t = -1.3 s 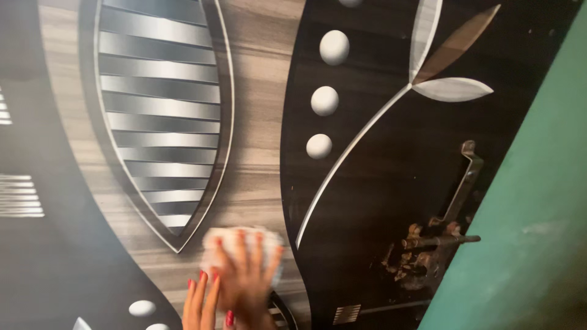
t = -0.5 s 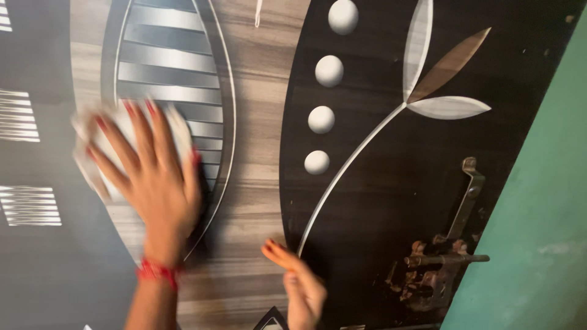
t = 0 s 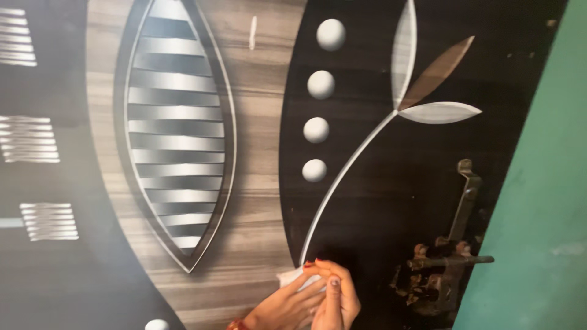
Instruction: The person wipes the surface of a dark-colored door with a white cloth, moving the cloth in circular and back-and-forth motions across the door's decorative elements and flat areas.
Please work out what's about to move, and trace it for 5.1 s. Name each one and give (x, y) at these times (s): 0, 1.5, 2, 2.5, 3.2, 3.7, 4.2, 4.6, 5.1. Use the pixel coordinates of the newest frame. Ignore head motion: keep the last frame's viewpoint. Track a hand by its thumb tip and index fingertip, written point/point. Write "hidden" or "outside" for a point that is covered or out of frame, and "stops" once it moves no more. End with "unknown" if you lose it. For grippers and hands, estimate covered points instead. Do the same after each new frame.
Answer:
white cloth: (301, 286) (292, 122) (307, 152) (387, 164) (304, 162) (442, 142) (359, 102) (331, 198) (337, 232)
left hand: (314, 314)/(328, 286) (323, 171)/(326, 137) (284, 160)/(297, 134) (299, 171)/(310, 141) (308, 181)/(313, 152) (315, 180)/(319, 150) (307, 181)/(310, 151) (288, 200)/(293, 176) (296, 201)/(303, 177)
right hand: (337, 278)/(321, 262) (315, 157)/(311, 130) (308, 164)/(303, 132) (380, 174)/(384, 147) (280, 198)/(274, 167) (427, 139)/(454, 116) (343, 115)/(353, 79) (317, 207)/(318, 181) (318, 224)/(320, 202)

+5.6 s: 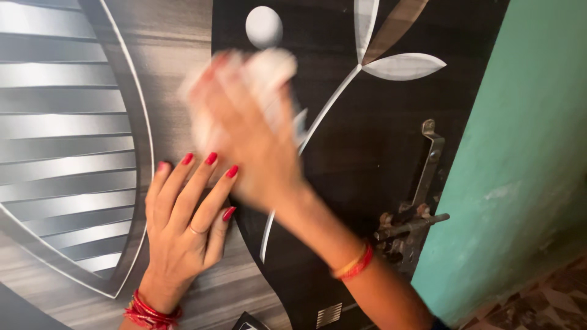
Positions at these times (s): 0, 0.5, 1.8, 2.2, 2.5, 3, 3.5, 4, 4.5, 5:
white cloth: (243, 99) (384, 131) (409, 66) (299, 141) (360, 96) (379, 180) (361, 138) (244, 262) (266, 146) (236, 206)
left hand: (228, 205)/(231, 172) (238, 217)/(250, 185) (235, 220)/(247, 184) (239, 230)/(230, 187) (241, 232)/(233, 190) (237, 227)/(242, 189) (236, 226)/(239, 190) (225, 232)/(227, 197) (219, 229)/(216, 197) (234, 265)/(240, 234)
right hand: (212, 146)/(210, 122) (361, 137)/(387, 101) (381, 70)/(418, 41) (295, 166)/(293, 128) (334, 120)/(355, 79) (349, 187)/(381, 160) (334, 144)/(360, 105) (239, 286)/(218, 272) (236, 177)/(236, 127) (229, 252)/(215, 195)

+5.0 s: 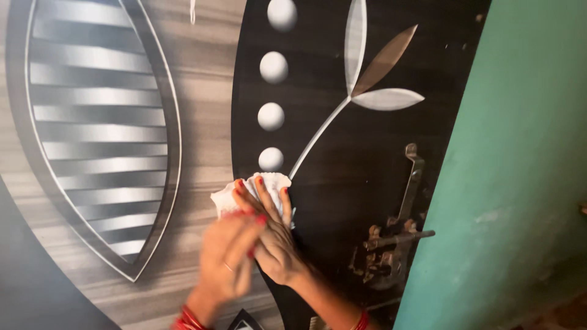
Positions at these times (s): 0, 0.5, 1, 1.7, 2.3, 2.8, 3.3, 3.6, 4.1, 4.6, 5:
white cloth: (254, 202) (217, 186) (210, 78) (114, 122) (200, 225) (234, 209) (329, 209) (261, 207) (201, 177) (178, 92) (135, 211)
left hand: (250, 248)/(257, 222) (264, 204)/(250, 162) (259, 108)/(243, 53) (166, 155)/(150, 103) (248, 228)/(217, 195) (201, 248)/(189, 209) (218, 242)/(219, 213) (216, 244)/(217, 215) (189, 246)/(182, 224) (147, 245)/(141, 224) (131, 257)/(119, 239)
right hand: (248, 237)/(238, 193) (282, 206)/(276, 185) (288, 198)/(287, 178) (296, 193)/(290, 188) (282, 202)/(275, 199) (209, 221)/(204, 195) (295, 218)/(319, 189) (228, 233)/(226, 201) (191, 203)/(159, 187) (157, 136)/(132, 86) (133, 248)/(89, 225)

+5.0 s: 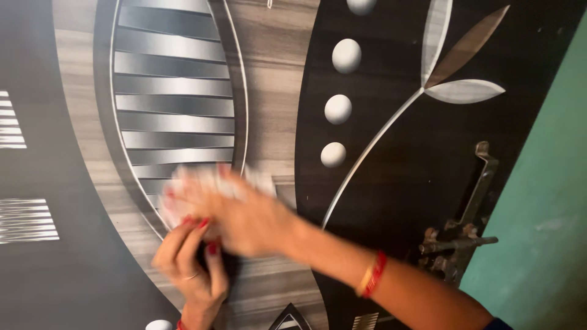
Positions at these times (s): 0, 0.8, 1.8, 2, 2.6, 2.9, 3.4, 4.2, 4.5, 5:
white cloth: (213, 197) (113, 150) (110, 244) (206, 248) (290, 248) (123, 236) (136, 245) (51, 188) (104, 214) (222, 212)
left hand: (210, 242)/(201, 224) (168, 260)/(151, 251) (101, 286)/(51, 270) (167, 315)/(143, 286) (195, 316)/(175, 288) (146, 296)/(107, 274) (187, 246)/(161, 212) (115, 197)/(77, 154) (147, 219)/(112, 181) (258, 225)/(245, 187)
right hand: (210, 233)/(174, 208) (94, 204)/(37, 164) (107, 292)/(51, 267) (189, 294)/(155, 268) (264, 269)/(254, 247) (87, 274)/(59, 239) (203, 261)/(191, 226) (321, 231)/(326, 207) (303, 230)/(307, 205) (310, 231)/(308, 209)

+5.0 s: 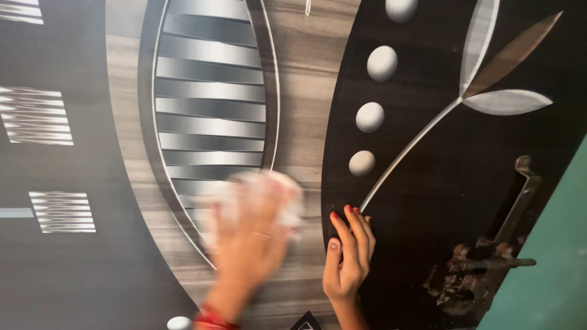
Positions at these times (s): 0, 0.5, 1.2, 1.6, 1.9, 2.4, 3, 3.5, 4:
white cloth: (249, 211) (138, 249) (80, 35) (41, 246) (153, 270) (232, 200) (129, 252) (194, 261) (108, 22)
left hand: (284, 227)/(274, 188) (169, 241)/(135, 210) (155, 62)/outside (99, 243)/(51, 212) (202, 265)/(167, 237) (256, 223)/(271, 186) (179, 260)/(158, 222) (201, 286)/(192, 254) (163, 239)/(134, 208)
right hand: (336, 239)/(336, 216) (320, 240)/(324, 213) (322, 237)/(320, 212) (323, 236)/(321, 212) (325, 242)/(322, 216) (332, 241)/(328, 216) (330, 243)/(325, 219) (169, 311)/(158, 269) (54, 83)/outside

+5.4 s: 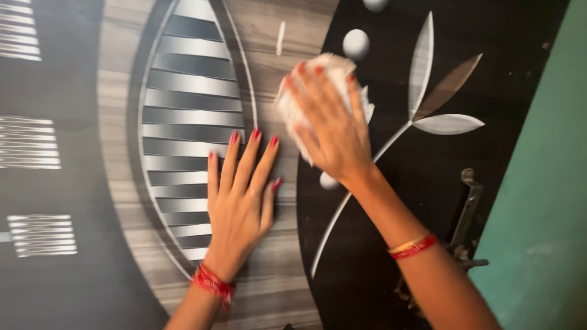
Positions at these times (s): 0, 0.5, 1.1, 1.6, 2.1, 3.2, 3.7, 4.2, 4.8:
white cloth: (323, 105) (410, 125) (261, 84) (389, 113) (309, 86) (230, 96) (235, 89) (251, 72) (225, 128)
left hand: (271, 180)/(272, 143) (295, 137)/(297, 92) (263, 123)/(244, 83) (271, 129)/(250, 85) (243, 124)/(213, 87) (245, 104)/(216, 58) (240, 92)/(221, 46) (264, 70)/(262, 38) (238, 147)/(212, 102)
right hand: (292, 133)/(288, 90) (390, 122)/(406, 90) (240, 110)/(232, 68) (370, 103)/(394, 73) (280, 91)/(297, 49) (307, 146)/(305, 116) (303, 145)/(302, 116) (315, 147)/(313, 120) (314, 150)/(306, 127)

